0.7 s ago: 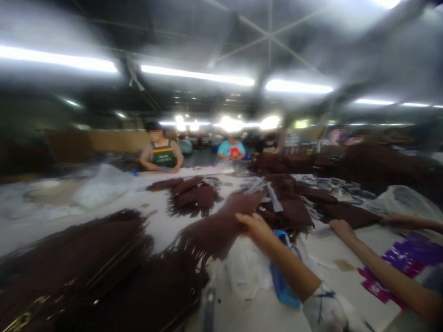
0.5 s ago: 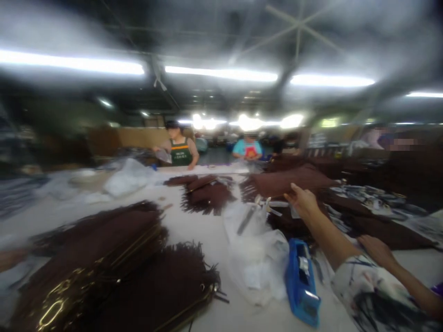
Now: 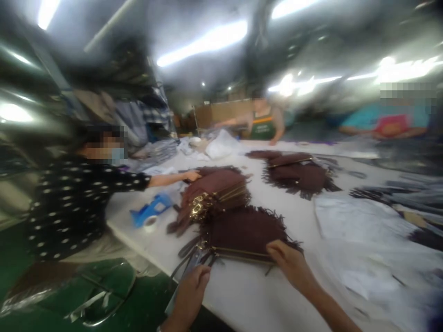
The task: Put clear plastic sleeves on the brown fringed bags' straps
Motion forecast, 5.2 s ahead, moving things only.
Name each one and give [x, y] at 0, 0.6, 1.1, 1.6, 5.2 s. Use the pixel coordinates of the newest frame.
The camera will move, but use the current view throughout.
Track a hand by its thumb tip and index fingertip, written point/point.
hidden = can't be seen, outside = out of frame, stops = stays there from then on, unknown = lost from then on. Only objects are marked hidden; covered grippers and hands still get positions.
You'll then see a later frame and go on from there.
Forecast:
brown fringed bag: [242, 234] [249, 234] [250, 238] [251, 243] [242, 234]
left hand: [209, 273]/[212, 272] [204, 259]/[207, 253] [218, 289]/[223, 289] [208, 280]/[211, 271] unknown
right hand: [274, 249]/[270, 249] [234, 247]/[229, 244] [247, 267]/[238, 258] [245, 282]/[239, 275] outside

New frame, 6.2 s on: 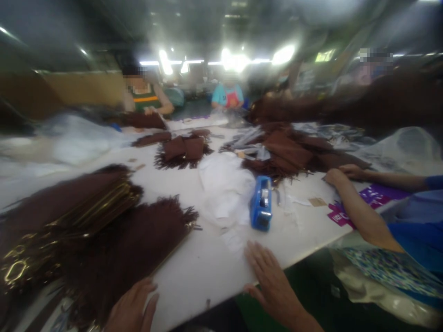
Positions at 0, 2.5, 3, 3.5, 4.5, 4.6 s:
right hand: [248, 282]/[245, 253] outside outside outside outside outside

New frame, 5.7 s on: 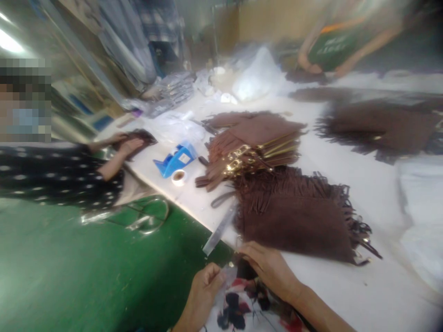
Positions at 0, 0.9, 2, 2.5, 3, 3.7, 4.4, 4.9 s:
brown fringed bag: [294, 219] [294, 218] [293, 219] [289, 224] [288, 222] [284, 221] [283, 219] [287, 219]
clear plastic sleeve: [225, 284] [226, 287] [233, 289] [234, 289] [241, 284] [240, 288] [247, 291] [251, 293]
left hand: [225, 272]/[223, 283] [229, 274]/[227, 286] [240, 271]/[238, 279] [238, 270]/[240, 280] [242, 262]/[248, 272] [238, 273]/[241, 283] [248, 265]/[249, 266] [250, 263]/[247, 268]
right hand: [248, 257]/[236, 253] [245, 275]/[239, 256] [252, 278]/[239, 259] [259, 275]/[246, 263] [253, 278]/[249, 283] [252, 270]/[251, 285] [256, 269]/[255, 274] [258, 271]/[254, 272]

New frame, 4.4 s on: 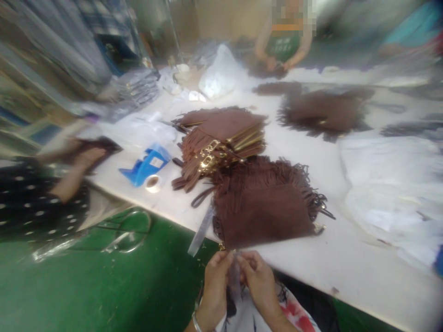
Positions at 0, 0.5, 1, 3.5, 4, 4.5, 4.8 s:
clear plastic sleeve: [235, 279] [238, 280] [239, 276] hidden hidden [243, 273] [238, 283]
right hand: [240, 256]/[241, 261] [242, 257]/[240, 259] [241, 256]/[237, 257] outside outside outside [275, 272]/[270, 276]

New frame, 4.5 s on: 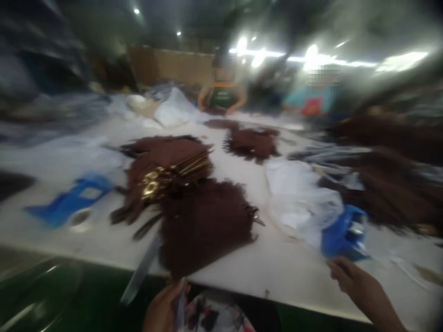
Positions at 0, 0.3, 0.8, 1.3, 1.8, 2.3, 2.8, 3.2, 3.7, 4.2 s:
brown fringed bag: [206, 226] [202, 228] [200, 229] [200, 228] [198, 230] [198, 231] [198, 231] [201, 231] [206, 231] [207, 230]
clear plastic sleeve: [181, 309] [173, 324] [168, 331] [172, 329] outside outside outside [176, 331] [178, 330] [182, 327]
left hand: [183, 278]/[184, 280] [177, 286]/[178, 291] [176, 297]/[177, 298] [174, 297]/[177, 296] [177, 304]/[178, 296] [168, 292]/[174, 297] [172, 296]/[174, 299] [171, 301]/[171, 302] [172, 301]/[173, 299] [178, 299]/[180, 302]
right hand: [324, 262]/[326, 268] [206, 292]/[203, 299] [178, 289]/[171, 304] [183, 292]/[176, 301] [184, 296]/[167, 288] [181, 289]/[181, 282] [179, 309]/[179, 298] [178, 308]/[175, 302] [180, 307]/[177, 304] [180, 308]/[179, 305]

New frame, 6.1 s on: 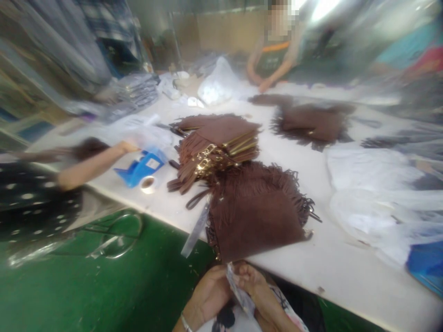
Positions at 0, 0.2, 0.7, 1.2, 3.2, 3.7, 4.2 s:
clear plastic sleeve: [239, 292] [240, 292] [237, 294] [238, 284] hidden [267, 233] [267, 233]
left hand: [234, 270]/[240, 268] [231, 267]/[239, 268] [235, 266]/[238, 265] [233, 255]/[242, 263] unknown
right hand: [235, 277]/[243, 275] [236, 277]/[242, 278] [234, 280]/[237, 279] [248, 240]/[246, 223] [380, 233]/[372, 223] [378, 227]/[377, 235] [393, 232]/[386, 235]

